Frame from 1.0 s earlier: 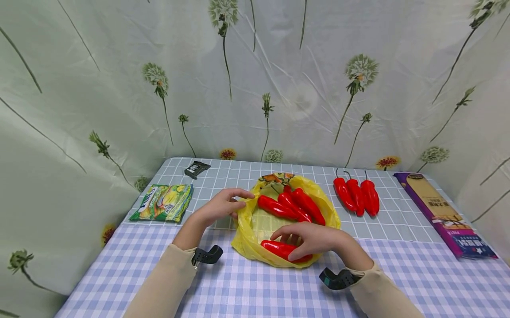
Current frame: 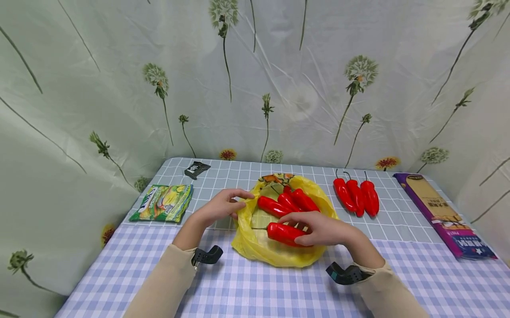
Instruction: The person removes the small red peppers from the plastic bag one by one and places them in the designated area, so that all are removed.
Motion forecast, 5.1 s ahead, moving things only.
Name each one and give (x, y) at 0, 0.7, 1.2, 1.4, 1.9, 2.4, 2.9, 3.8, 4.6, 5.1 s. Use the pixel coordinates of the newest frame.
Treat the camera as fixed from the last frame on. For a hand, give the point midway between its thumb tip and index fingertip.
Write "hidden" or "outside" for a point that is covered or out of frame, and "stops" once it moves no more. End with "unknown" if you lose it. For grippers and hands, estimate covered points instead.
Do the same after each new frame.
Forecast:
red chili pepper: (288, 235) (304, 202) (325, 185) (329, 184) (341, 181) (353, 180) (366, 181) (385, 189) (383, 199) (383, 199)
right hand: (285, 236) (302, 202) (325, 183) (329, 180) (342, 173) (355, 171) (368, 173) (391, 185) (389, 195) (388, 192)

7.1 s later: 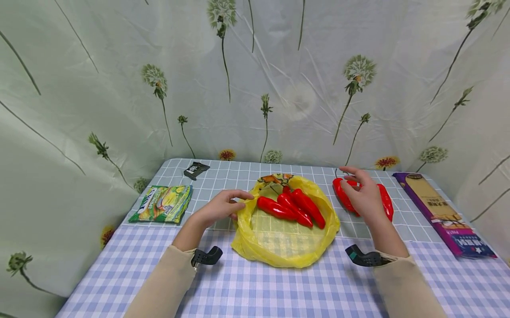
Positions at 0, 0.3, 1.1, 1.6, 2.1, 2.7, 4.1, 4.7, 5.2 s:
red chili pepper: (274, 208) (274, 208) (274, 208) (274, 208) (274, 208) (276, 210) (276, 222) (282, 219) (288, 215)
right hand: (340, 174) (331, 177) (309, 185) (296, 194) (284, 203) (276, 214) (279, 231) (284, 221) (286, 214)

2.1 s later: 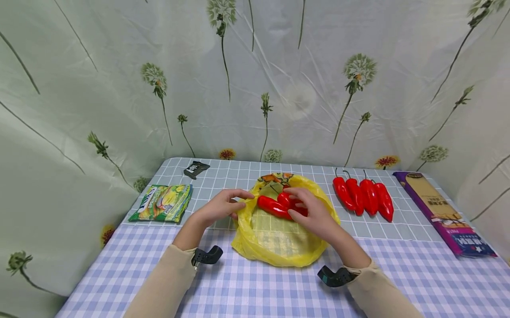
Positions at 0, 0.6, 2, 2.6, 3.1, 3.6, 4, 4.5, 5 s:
red chili pepper: (274, 208) (276, 209) (276, 221) (282, 218) (288, 214) (297, 208) (303, 204) (310, 202) (337, 190)
right hand: (284, 202) (276, 213) (279, 231) (284, 220) (286, 213) (295, 207) (305, 204) (314, 200) (343, 187)

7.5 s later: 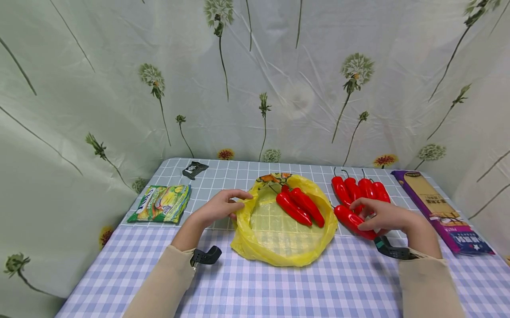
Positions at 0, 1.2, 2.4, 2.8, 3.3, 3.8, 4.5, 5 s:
red chili pepper: (308, 205) (308, 205) (306, 206) (305, 214) (303, 219) (303, 219) (308, 214) (327, 206)
right hand: (356, 224) (336, 190) (298, 202) (294, 208) (293, 215) (292, 213) (295, 203) (315, 194)

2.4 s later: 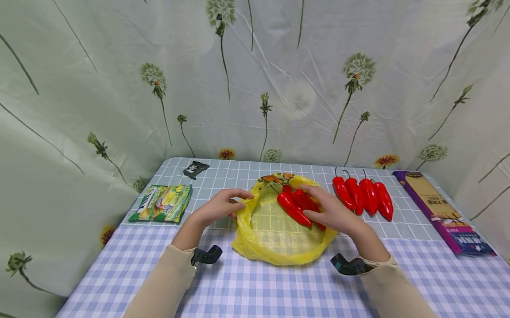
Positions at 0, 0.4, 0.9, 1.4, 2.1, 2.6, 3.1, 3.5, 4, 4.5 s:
red chili pepper: (308, 206) (307, 214) (305, 219) (305, 219) (310, 214) (328, 205) (344, 204) (359, 206) (372, 214) (373, 223)
right hand: (299, 202) (295, 208) (294, 215) (293, 213) (297, 203) (316, 194) (331, 195) (346, 194) (357, 204) (360, 216)

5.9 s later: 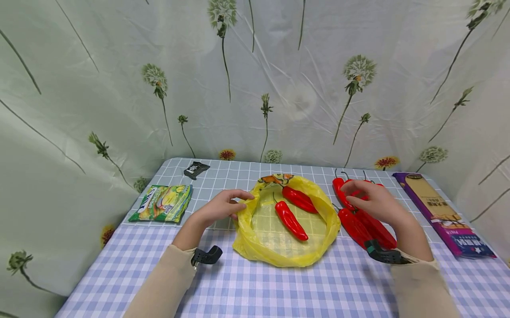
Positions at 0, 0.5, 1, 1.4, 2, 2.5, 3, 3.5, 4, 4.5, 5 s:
red chili pepper: (291, 221) (291, 221) (291, 221) (291, 221) (290, 222) (288, 223) (291, 220) (301, 214) (320, 207) (337, 203) (354, 201)
right hand: (343, 198) (321, 197) (302, 206) (289, 213) (285, 221) (284, 222) (285, 216) (293, 208) (311, 198) (329, 195) (347, 194)

